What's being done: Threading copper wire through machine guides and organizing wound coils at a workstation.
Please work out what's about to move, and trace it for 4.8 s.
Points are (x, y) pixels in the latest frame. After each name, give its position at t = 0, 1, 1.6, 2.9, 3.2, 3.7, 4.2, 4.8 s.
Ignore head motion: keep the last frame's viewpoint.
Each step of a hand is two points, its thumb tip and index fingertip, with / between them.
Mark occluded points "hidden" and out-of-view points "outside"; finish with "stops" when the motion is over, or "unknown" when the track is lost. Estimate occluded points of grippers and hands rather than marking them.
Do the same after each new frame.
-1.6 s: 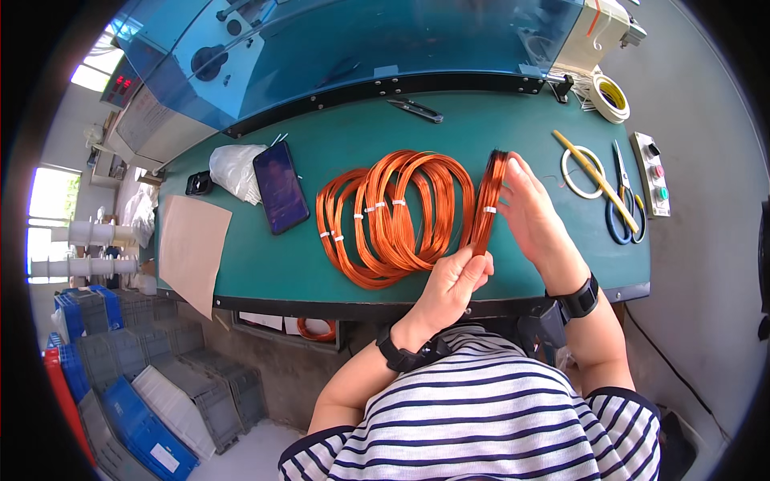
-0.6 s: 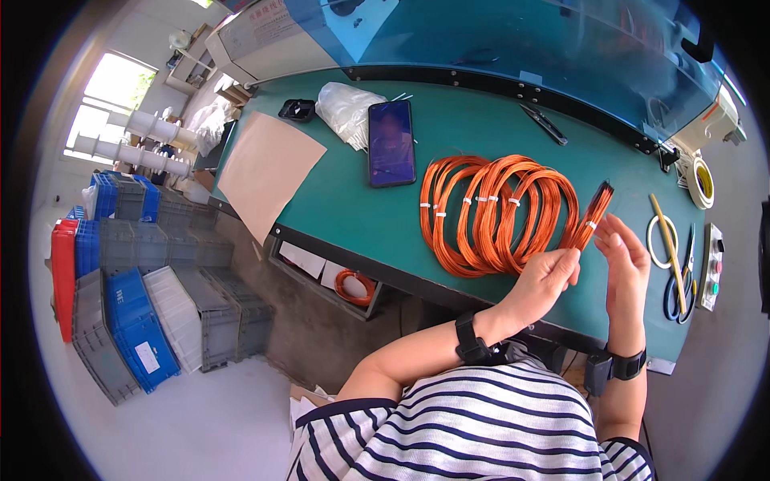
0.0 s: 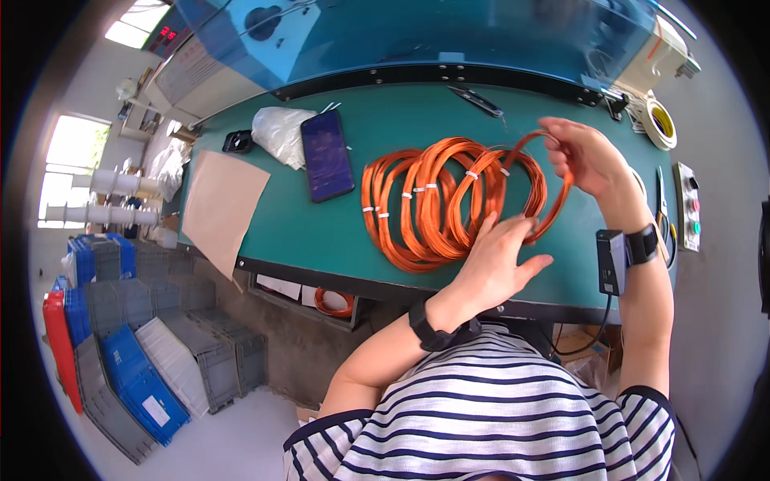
left hand: (539, 256)/(532, 218) (545, 198)/(549, 203) (537, 238)/(537, 222) (492, 160)/(494, 159) (504, 159)/(503, 156) (487, 160)/(483, 162) (521, 248)/(503, 258) (482, 215)/(481, 185)
right hand: (553, 125)/(543, 125) (517, 117)/(518, 141) (531, 125)/(527, 142) (546, 178)/(545, 173) (544, 181)/(543, 176) (540, 181)/(538, 178) (565, 173)/(569, 155) (510, 182)/(493, 188)

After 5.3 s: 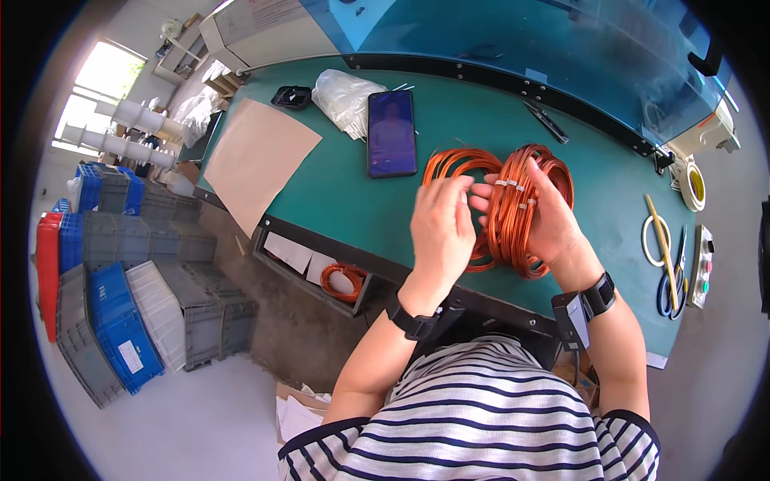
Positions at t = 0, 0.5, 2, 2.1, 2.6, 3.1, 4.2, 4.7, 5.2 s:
bundle of copper wire coils: (511, 210) (531, 224) (536, 218) (539, 219) (547, 228) (554, 234) (553, 235) (551, 237) (556, 243)
left hand: (464, 196)/(468, 180) (432, 192)/(427, 166) (514, 292)/(520, 267) (517, 271)/(517, 258) (452, 233)/(444, 207) (559, 274)/(553, 271) (525, 271)/(530, 287) (528, 264)/(528, 287) (566, 310)/(565, 281)
right hand: (533, 157)/(491, 175) (567, 202)/(532, 194) (589, 198)/(549, 185) (573, 206)/(543, 190) (575, 224)/(548, 202) (619, 258)/(608, 241) (542, 188)/(535, 190) (538, 203)/(532, 193) (629, 272)/(618, 260)

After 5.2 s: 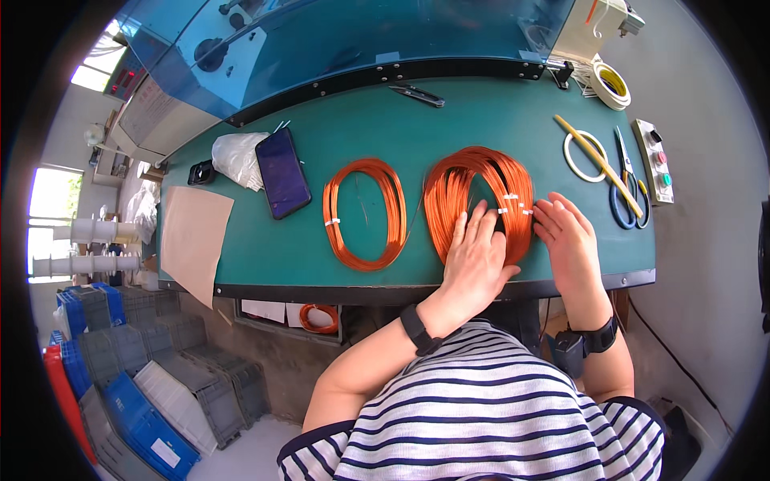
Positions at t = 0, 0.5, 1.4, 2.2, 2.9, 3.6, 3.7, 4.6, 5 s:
bundle of copper wire coils: (472, 207) (471, 220) (444, 216) (414, 242) (288, 362) (282, 314) (288, 311) hidden hidden
left hand: (512, 268)/(496, 240) (486, 284)/(477, 250) (336, 228)/(319, 229) (426, 304)/(429, 271) (294, 362)/(295, 358) (286, 320)/(287, 319) (291, 322)/(291, 325) (302, 231)/(298, 232) (342, 167)/(338, 164)
right hand: (560, 202)/(550, 194) (515, 196)/(476, 190) (473, 193)/(434, 184) (437, 210)/(396, 204) (307, 313)/(274, 286) (342, 298)/(298, 287) (338, 299)/(289, 290) (331, 310)/(310, 304) (301, 316)/(285, 310)

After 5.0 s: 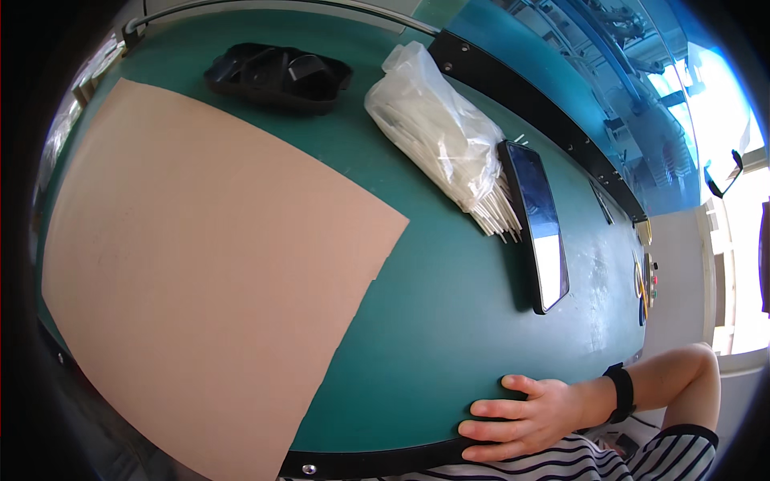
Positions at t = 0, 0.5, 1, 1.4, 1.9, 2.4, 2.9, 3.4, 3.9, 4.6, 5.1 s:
flat yellow tapered stick: (639, 281) (639, 281) (639, 281) (639, 281) (639, 281) (639, 281) (639, 281) (639, 281) (630, 269) (638, 307) (638, 307)
left hand: (378, 199)/(372, 194) (299, 270)/(293, 267) (271, 296)/(261, 292) (282, 299)/(279, 296) (372, 412)/(373, 405) (577, 354)/(588, 345) (566, 346)/(571, 336) (569, 341)/(572, 330) (574, 353)/(578, 336) (589, 347)/(593, 338) (609, 348)/(607, 344)
right hand: (495, 448)/(461, 449) (506, 421)/(469, 424) (522, 413)/(498, 417) (513, 426)/(487, 430) (481, 441)/(452, 438) (611, 343)/(609, 344) (610, 334)/(608, 334) (611, 331)/(610, 333) (626, 285)/(632, 277) (640, 305)/(641, 292) (701, 462)/(692, 469)

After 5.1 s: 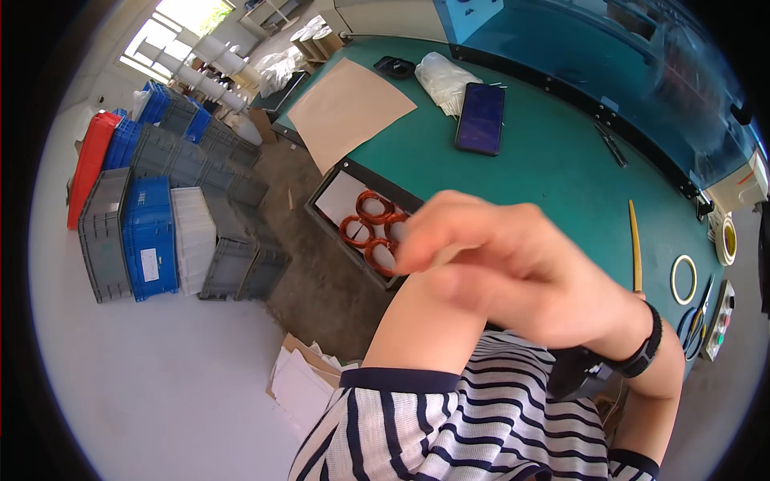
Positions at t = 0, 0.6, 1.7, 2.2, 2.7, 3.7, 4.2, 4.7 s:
flat yellow tapered stick: (636, 259) (636, 259) (608, 220) (604, 197) stops
large blue-handled scissors: (698, 319) (698, 319) (699, 310) (697, 297) (699, 299) (738, 143) hidden (726, 219)
translucent blue machine cover: (614, 70) (614, 70) (614, 70) (601, 32) outside outside stops
left hand: (609, 323)/(612, 321) (616, 324)/(621, 317) (602, 242)/(612, 236) unknown
right hand: (428, 291)/(414, 282) (462, 267)/(466, 224) (682, 310)/(698, 302) (684, 299)/(696, 293) (687, 303)/(699, 297) (735, 163)/(744, 162) unknown

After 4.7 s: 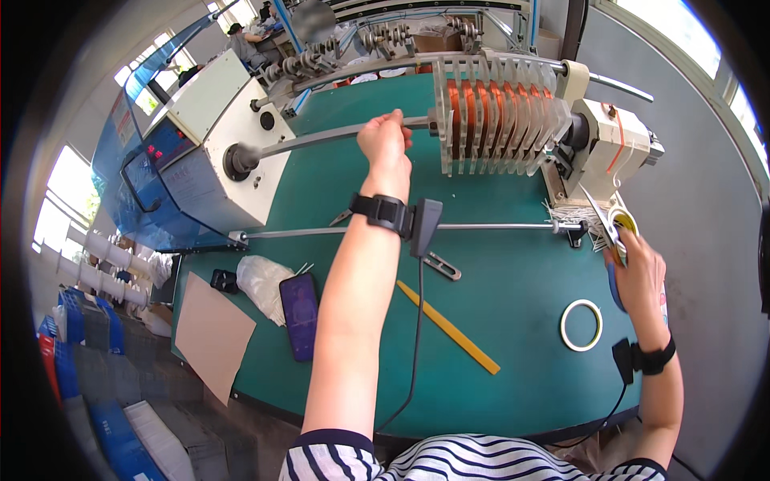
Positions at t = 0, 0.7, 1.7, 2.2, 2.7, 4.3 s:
flat yellow tapered stick: (449, 328) (449, 328) (449, 328) (449, 328) (454, 318) (574, 123)
large blue-handled scissors: (611, 234) (617, 317) (617, 317) (617, 317) (617, 317) hidden
thin white tape ring: (581, 325) (580, 321) (570, 331) (579, 330) (585, 300) hidden
left hand: (399, 111)/(400, 117) outside unknown
right hand: (609, 247)/(620, 232) (586, 340)/(591, 324) (558, 328)/(561, 310) (543, 339)/(549, 322) (582, 311)/(579, 298) (541, 121)/(525, 122)

